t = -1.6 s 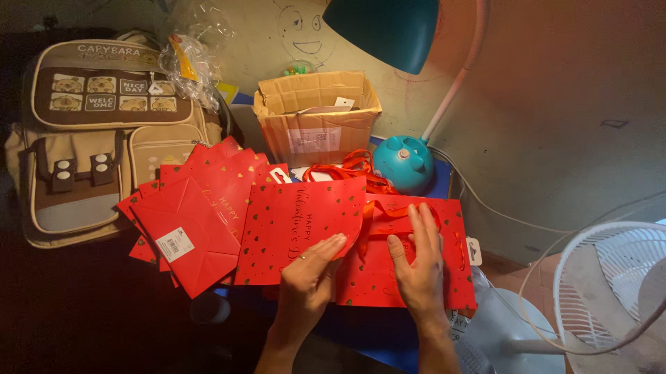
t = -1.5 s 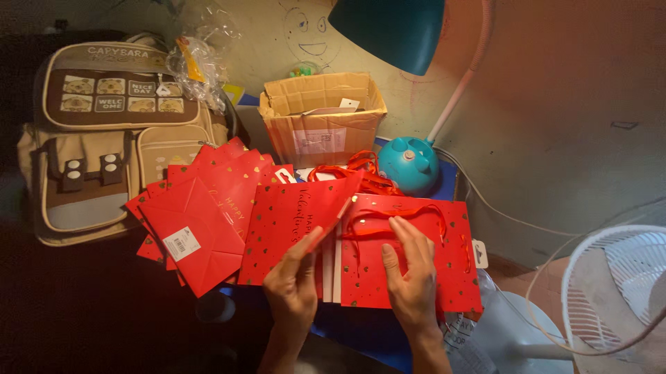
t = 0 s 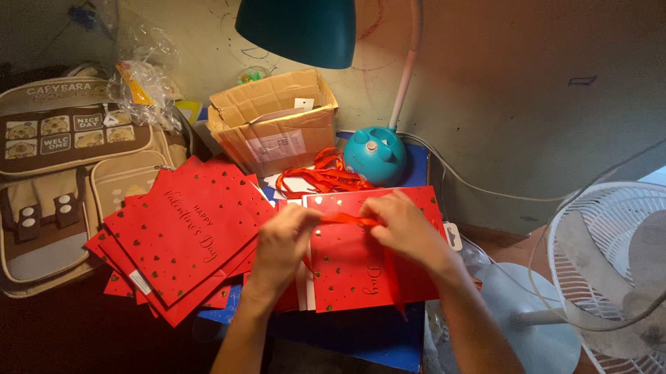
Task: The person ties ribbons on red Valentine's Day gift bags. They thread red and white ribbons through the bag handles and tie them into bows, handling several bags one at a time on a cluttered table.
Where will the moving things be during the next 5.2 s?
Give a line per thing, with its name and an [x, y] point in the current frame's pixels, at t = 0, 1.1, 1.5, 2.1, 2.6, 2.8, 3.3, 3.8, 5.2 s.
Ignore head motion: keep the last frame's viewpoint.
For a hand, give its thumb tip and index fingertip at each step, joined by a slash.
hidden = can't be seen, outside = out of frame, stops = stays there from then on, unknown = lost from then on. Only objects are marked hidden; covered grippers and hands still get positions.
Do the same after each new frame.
red Valentine's gift bag: [373, 250] [336, 260] [318, 263] [325, 261] [323, 261] [323, 262] [322, 258] [325, 265] [324, 264]
red ribbon: hidden [389, 247] [371, 241] [354, 245] [344, 252] [347, 253] [350, 245] [363, 257] [345, 257]
left hand: [318, 221]/[318, 217] [365, 266]/[343, 220] [377, 239]/[361, 240] [363, 251]/[353, 252] [348, 261]/[344, 263] [347, 263]/[344, 265] [331, 264]/[328, 269] [373, 259]/[363, 240] [352, 241]/[351, 239]
right hand: [372, 229]/[365, 218] [396, 252]/[400, 226] [385, 254]/[389, 230] [388, 232]/[374, 221] [359, 247]/[358, 247] [368, 242]/[363, 245] [392, 256]/[378, 248] [377, 249]/[371, 241] [378, 248]/[370, 240]

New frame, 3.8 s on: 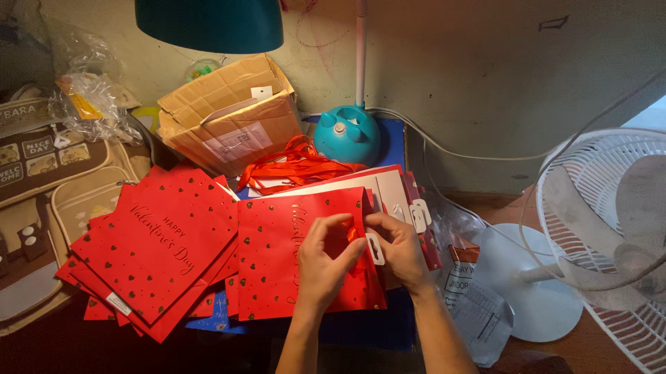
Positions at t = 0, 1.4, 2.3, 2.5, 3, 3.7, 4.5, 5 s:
red Valentine's gift bag: [308, 255] [308, 254] [309, 254] [308, 254] [308, 255] [302, 245] [295, 246] [296, 245]
red ribbon: [349, 241] [331, 243] [330, 239] [335, 242] [329, 243] [283, 214] [292, 218] [298, 221]
left hand: [358, 242]/[346, 223] [335, 226]/[334, 224] [339, 227]/[332, 216] [350, 232]/[347, 224] [340, 229]/[338, 227] [359, 252]/[349, 248] [350, 252]/[341, 256] [352, 251]/[342, 253]
right hand: [365, 230]/[357, 223] [365, 229]/[357, 222] [368, 233]/[359, 226] [368, 231]/[359, 226] [365, 230]/[359, 227] [377, 235]/[372, 229] [362, 242]/[361, 242] [358, 250]/[361, 244]

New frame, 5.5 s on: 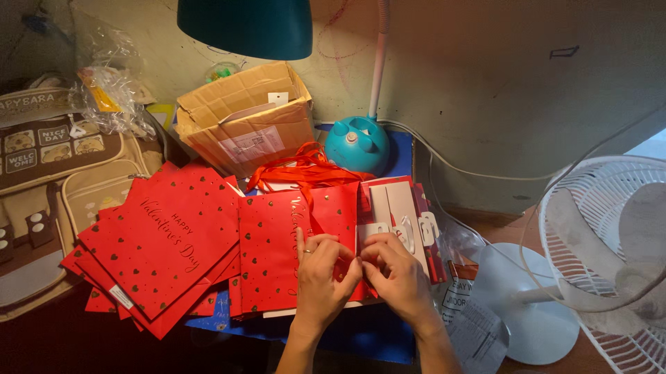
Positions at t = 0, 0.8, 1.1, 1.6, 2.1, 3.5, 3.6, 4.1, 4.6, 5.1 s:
red Valentine's gift bag: [304, 250] [303, 250] [303, 251] [304, 250] [305, 248] [307, 248] [309, 247] [311, 254] [308, 273] [301, 251]
red ribbon: [312, 218] [365, 256] [380, 248] [378, 250] [411, 250] [420, 252] [423, 253] [414, 235] [415, 244] [409, 190]
left hand: [358, 259]/[348, 260] [359, 261]/[349, 262] [359, 261]/[349, 262] [359, 261]/[349, 262] [365, 263]/[351, 260] [358, 270]/[357, 261] [360, 269]/[356, 261] [373, 295]/[367, 266] [343, 356]/[336, 355] [360, 251]/[347, 229]
right hand: [364, 265]/[366, 257] [372, 262]/[372, 245] [366, 261]/[367, 258] [380, 246]/[381, 244] [368, 262]/[372, 256] [381, 261]/[372, 247] [384, 257]/[374, 250] [408, 245]/[409, 225] [401, 261]/[392, 255] [406, 196]/[404, 172]

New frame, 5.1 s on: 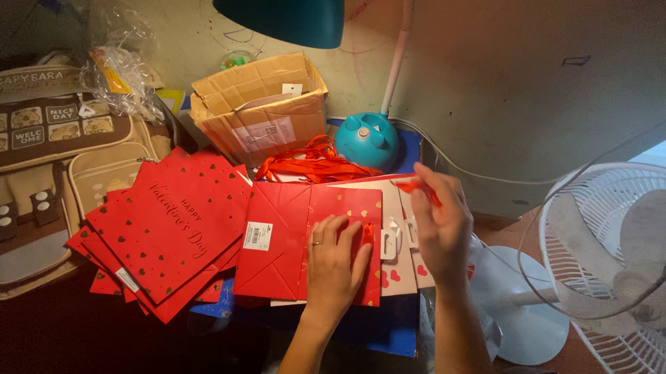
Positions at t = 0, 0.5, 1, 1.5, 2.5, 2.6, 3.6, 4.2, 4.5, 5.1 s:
red ribbon: [367, 235] [367, 236] [368, 256] [366, 247] [362, 251] [362, 251] [351, 244] [348, 238] [343, 243] [349, 254]
left hand: [367, 247]/[356, 224] [369, 248]/[356, 244] [370, 255]/[362, 245] [368, 246]/[364, 245] [355, 252]/[354, 250] [352, 253]/[352, 251] [364, 242]/[353, 226] [364, 239]/[343, 216] [347, 231]/[348, 227] [374, 243]/[369, 235]
right hand: [417, 194]/[416, 171] [369, 194]/[364, 180] [385, 243]/[381, 233] [380, 244]/[378, 230] [390, 242]/[388, 242] [389, 245]/[386, 242] [381, 246]/[377, 240] stops

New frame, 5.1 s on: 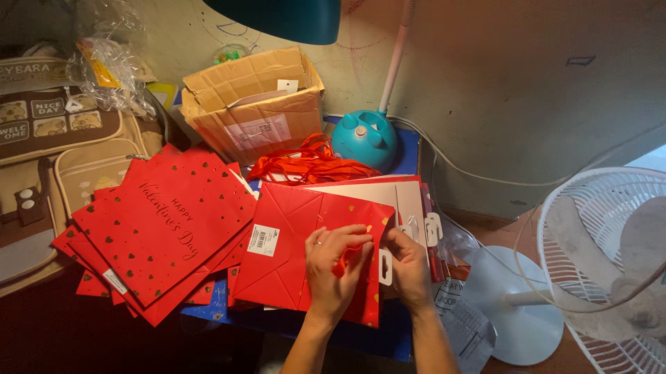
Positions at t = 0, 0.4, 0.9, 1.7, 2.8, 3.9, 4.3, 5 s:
red Valentine's gift bag: [312, 252] [313, 253] [313, 253] [303, 254] [307, 235] stops
red ribbon: [344, 256] [330, 257] [320, 265] [314, 232] [320, 235] [281, 230] [285, 235] [290, 260]
left hand: [370, 244]/[366, 236] [359, 241]/[350, 225] [355, 238]/[355, 237] [333, 256]/[303, 215] [346, 252]/[346, 228] [370, 260]/[347, 251] [360, 256]/[352, 252] [358, 255]/[352, 251]
right hand: [375, 249]/[374, 244] [375, 247]/[372, 242] [374, 248]/[371, 238] [387, 227]/[377, 216] [370, 258]/[363, 234] [367, 258]/[365, 254] [383, 242]/[379, 236] [380, 247]/[378, 236]

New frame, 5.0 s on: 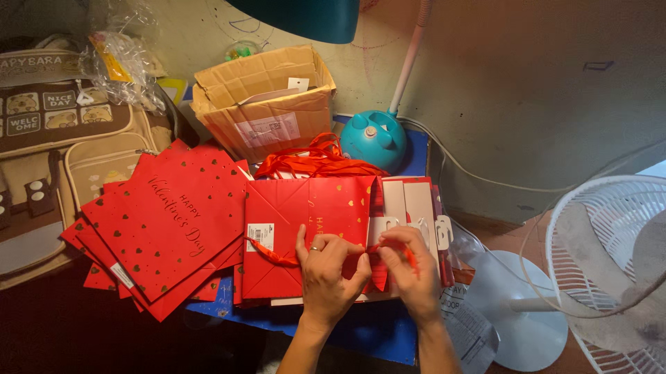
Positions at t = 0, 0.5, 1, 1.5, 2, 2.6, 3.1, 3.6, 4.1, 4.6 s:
red ribbon: [297, 260] [302, 259] [370, 255] [384, 253] [404, 270] [397, 272] [394, 272] [406, 267] [428, 218] hidden
left hand: [365, 257]/[359, 252] [364, 256]/[357, 254] [364, 257]/[357, 254] [363, 256]/[357, 252] [363, 256]/[358, 253] [367, 254]/[363, 250] [364, 251]/[360, 251] [372, 255]/[362, 251] [368, 254]/[362, 249] [382, 265]/[366, 237]
right hand: [387, 249]/[386, 238] [374, 248]/[376, 242] [377, 251]/[378, 245] [372, 251]/[374, 248] [377, 251]/[375, 246] [379, 250]/[378, 245] [383, 254]/[380, 244] [395, 256]/[392, 248] [427, 192]/[419, 190] [381, 161]/[382, 139]

